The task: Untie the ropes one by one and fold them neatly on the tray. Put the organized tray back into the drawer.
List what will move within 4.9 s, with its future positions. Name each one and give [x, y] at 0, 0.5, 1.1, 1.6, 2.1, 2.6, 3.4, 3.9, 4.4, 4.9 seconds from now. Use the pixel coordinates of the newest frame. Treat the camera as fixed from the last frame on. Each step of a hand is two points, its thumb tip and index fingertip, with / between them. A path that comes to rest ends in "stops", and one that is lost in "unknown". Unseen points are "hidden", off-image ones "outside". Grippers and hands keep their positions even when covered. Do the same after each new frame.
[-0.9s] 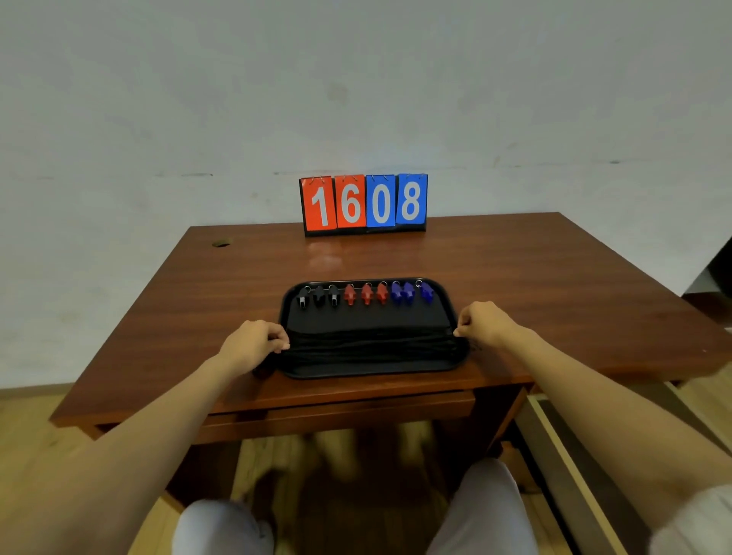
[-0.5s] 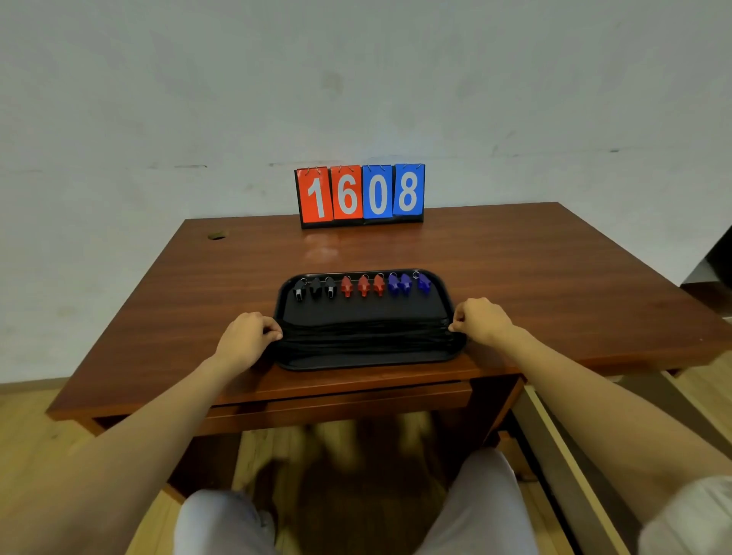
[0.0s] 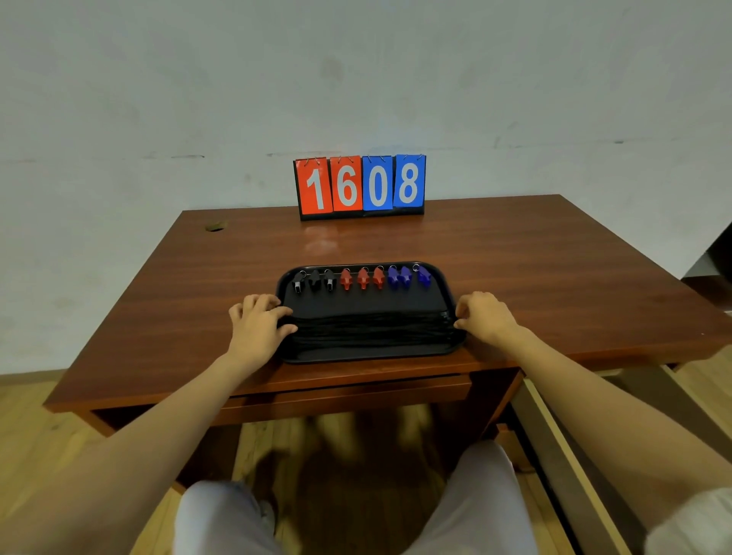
black tray with whistles: [365, 310] [365, 310] [364, 308] [346, 302] [343, 296] [386, 311] [586, 396] outside outside [690, 507]
bundle of black ropes: [361, 330] [359, 329] [356, 330] [326, 316] [313, 299] [353, 309] [538, 381] [705, 534] [680, 525] [642, 482]
blue whistle: [423, 276] [423, 276] [423, 276] [413, 299] [404, 320] [442, 356] [690, 497] outside outside hidden
left hand: [294, 322]/[290, 309] [330, 336]/[324, 310] [361, 368]/[364, 357] [289, 327]/[299, 323] [286, 296]/[276, 283] [321, 299]/[322, 301] [499, 358]/[496, 343] [656, 496]/[640, 469] [639, 496]/[632, 481] [620, 472]/[603, 450]
right hand: [456, 321]/[460, 313] [406, 331]/[404, 304] [409, 317]/[410, 302] [397, 304]/[396, 292] [401, 273]/[409, 270] [452, 297]/[448, 303] [702, 399]/[684, 384] outside outside outside

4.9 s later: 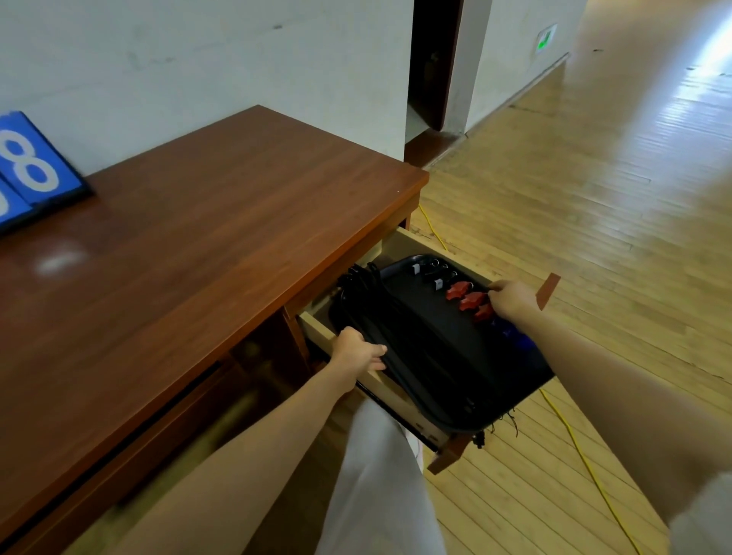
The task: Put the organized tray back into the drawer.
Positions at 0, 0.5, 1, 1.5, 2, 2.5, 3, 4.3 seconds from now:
black tray with whistles: [437, 339] [417, 328] [403, 326] [396, 333] [391, 331] stops
bundle of black ropes: [403, 347] [389, 340] [383, 337] [379, 346] stops
left hand: [385, 352]/[371, 340] [372, 343]/[356, 332] [371, 338]/[354, 329] [379, 344]/[370, 338] [384, 345]/[385, 342] [404, 342]/[401, 320] [397, 351]/[411, 325] [399, 354]/[412, 332]
right hand: [496, 292]/[490, 287] [467, 273]/[463, 272] [452, 272]/[447, 273] [440, 280]/[436, 279] [436, 293]/[433, 288] [468, 320]/[465, 307] [452, 328]/[458, 313] [452, 323]/[461, 314]

